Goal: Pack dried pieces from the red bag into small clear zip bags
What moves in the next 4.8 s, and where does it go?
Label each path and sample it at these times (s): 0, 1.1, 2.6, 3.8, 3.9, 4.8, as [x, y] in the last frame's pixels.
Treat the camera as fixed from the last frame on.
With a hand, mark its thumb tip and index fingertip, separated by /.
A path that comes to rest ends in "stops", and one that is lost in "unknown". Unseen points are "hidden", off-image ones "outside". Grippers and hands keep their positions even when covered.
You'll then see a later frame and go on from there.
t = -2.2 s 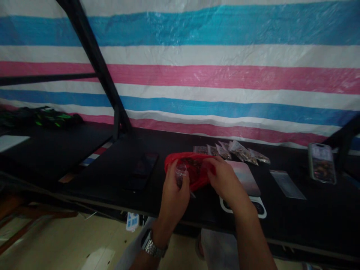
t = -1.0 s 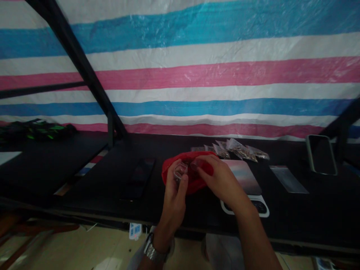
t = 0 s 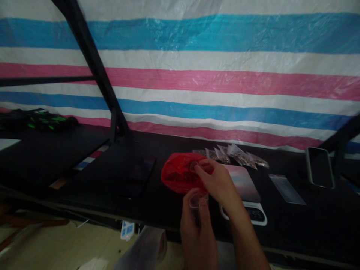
red plastic bag: [183, 173] [188, 173] [185, 172] [181, 174] [182, 175] [170, 179]
small clear zip bag: [196, 202] [171, 192] [160, 185] [153, 183] [153, 183] [145, 181]
left hand: [200, 195]/[197, 190] [179, 193]/[175, 184] [168, 189]/[165, 179] [165, 184]/[163, 178] [164, 183]/[162, 176] [154, 184]/[155, 173]
right hand: [197, 166]/[197, 167] [203, 172]/[195, 166] [191, 169]/[187, 163] [188, 177]/[183, 172] [189, 175]/[185, 173] [182, 175]/[177, 169]

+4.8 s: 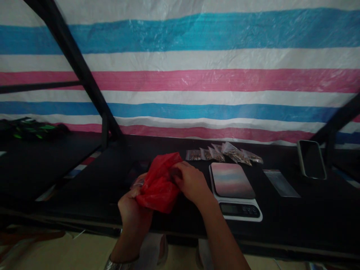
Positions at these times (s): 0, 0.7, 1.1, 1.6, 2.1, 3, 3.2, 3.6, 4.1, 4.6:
red plastic bag: [161, 182] [173, 188] [157, 177] [154, 174] [159, 168] [164, 169] [162, 170] [166, 174] [167, 177] [178, 176]
small clear zip bag: [137, 186] [94, 218] [168, 194] [159, 189] [166, 186] [147, 188] [150, 189] [140, 192] [140, 192] [154, 191]
small clear scoop cup: hidden hidden [179, 174] [175, 173] [172, 169] [176, 171] [172, 176] [179, 180] [184, 185] [184, 183]
left hand: [146, 189]/[147, 177] [150, 198]/[137, 188] [174, 191]/[168, 182] [162, 185]/[159, 178] [164, 189]/[165, 176] [158, 186]/[151, 176] [160, 187]/[153, 177] [157, 185]/[147, 180] [157, 184]/[145, 180] [166, 193]/[158, 178]
right hand: [176, 176]/[171, 171] [190, 182]/[192, 171] [180, 178]/[176, 172] [178, 179]/[177, 173] [174, 170]/[171, 166] [181, 175]/[177, 169] [177, 179]/[172, 173] [183, 189]/[176, 183] [183, 191]/[180, 187] [191, 181]/[189, 174]

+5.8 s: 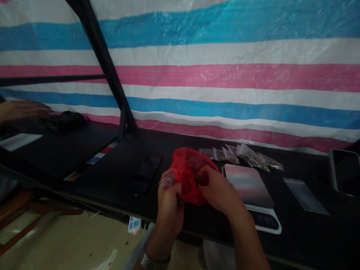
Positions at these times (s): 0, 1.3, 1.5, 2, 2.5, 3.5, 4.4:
small clear zip bag: [167, 180] [160, 180] [160, 202] [188, 179] [189, 180] [192, 192] [178, 188]
small clear scoop cup: [198, 177] [204, 175] [204, 175] [201, 166] [192, 171] [205, 177] [198, 183]
left hand: [185, 190]/[179, 176] [172, 179]/[161, 168] [182, 189]/[164, 181] [194, 179]/[186, 167] [196, 182]/[189, 164] [197, 190]/[191, 182] [187, 189]/[178, 181]
right hand: [199, 187]/[198, 179] [206, 175]/[204, 172] [205, 177]/[205, 173] [204, 170]/[201, 162] [201, 177]/[188, 166] [211, 184]/[202, 173] [202, 187]/[197, 179]

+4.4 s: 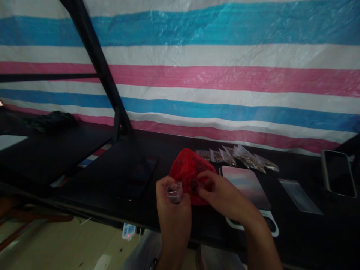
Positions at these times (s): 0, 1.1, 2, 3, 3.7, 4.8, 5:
red plastic bag: [191, 174] [191, 174] [192, 168] [190, 167] [183, 169] [189, 173] [188, 177]
small clear zip bag: [174, 193] [183, 190] [184, 195] [187, 194] [182, 193] [169, 195] [164, 194]
small clear scoop cup: [196, 186] [187, 180] [201, 178] [200, 171] [192, 174] [196, 180] [195, 181]
left hand: [184, 193]/[175, 184] [192, 187]/[184, 177] [188, 192]/[180, 188] [190, 192]/[183, 186] [186, 193]/[179, 187] [181, 188]/[167, 186] [177, 187]/[162, 185]
right hand: [199, 190]/[195, 182] [197, 188]/[185, 174] [207, 186]/[201, 175] [205, 179]/[199, 166] [199, 181]/[189, 168] [198, 188]/[191, 177] [198, 190]/[190, 178]

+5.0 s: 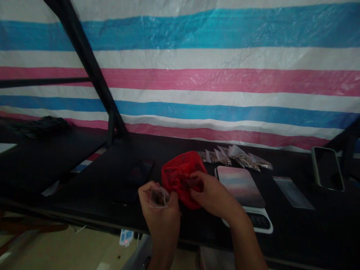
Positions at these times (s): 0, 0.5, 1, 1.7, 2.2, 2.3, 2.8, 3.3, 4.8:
red plastic bag: [183, 177] [183, 177] [184, 177] [187, 181] [187, 183] [187, 184] [190, 185] [187, 183] [191, 170]
small clear zip bag: [159, 197] [157, 196] [169, 197] [168, 198] [160, 196] [158, 197] [168, 199] [159, 196] [177, 192]
small clear scoop cup: [191, 183] [196, 183] [189, 186] [191, 188] [191, 190] [191, 191] [194, 192] [194, 189] [182, 182]
left hand: [173, 190]/[157, 188] [169, 192]/[157, 188] [184, 189]/[169, 189] [177, 197]/[166, 189] [174, 195]/[161, 187] [172, 194]/[158, 188] [177, 198]/[167, 187] [173, 192]/[161, 185] [186, 189]/[171, 174]
right hand: [194, 192]/[186, 180] [198, 192]/[191, 180] [192, 195]/[185, 185] [198, 199]/[189, 186] [194, 202]/[189, 190] [194, 204]/[189, 192] [200, 204]/[193, 192] [199, 200]/[195, 189] [191, 193]/[180, 184]

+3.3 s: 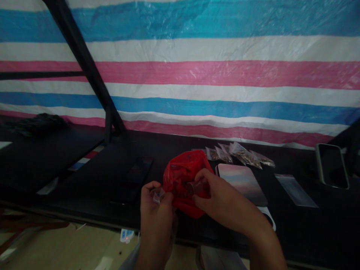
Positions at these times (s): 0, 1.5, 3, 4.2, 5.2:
red plastic bag: [187, 181] [191, 170] stops
small clear zip bag: [157, 195] [177, 191] [179, 199] [241, 183] [241, 183]
small clear scoop cup: [195, 187] [182, 180] [194, 174] stops
left hand: [172, 191]/[160, 184] [186, 187]/[171, 172] [189, 195]/[167, 179] [191, 187]/[198, 185] outside/[222, 220]
right hand: [200, 199]/[195, 188] [191, 192]/[180, 182] [187, 212]/[184, 196] [265, 168]/[259, 164] [222, 180]/[184, 155]

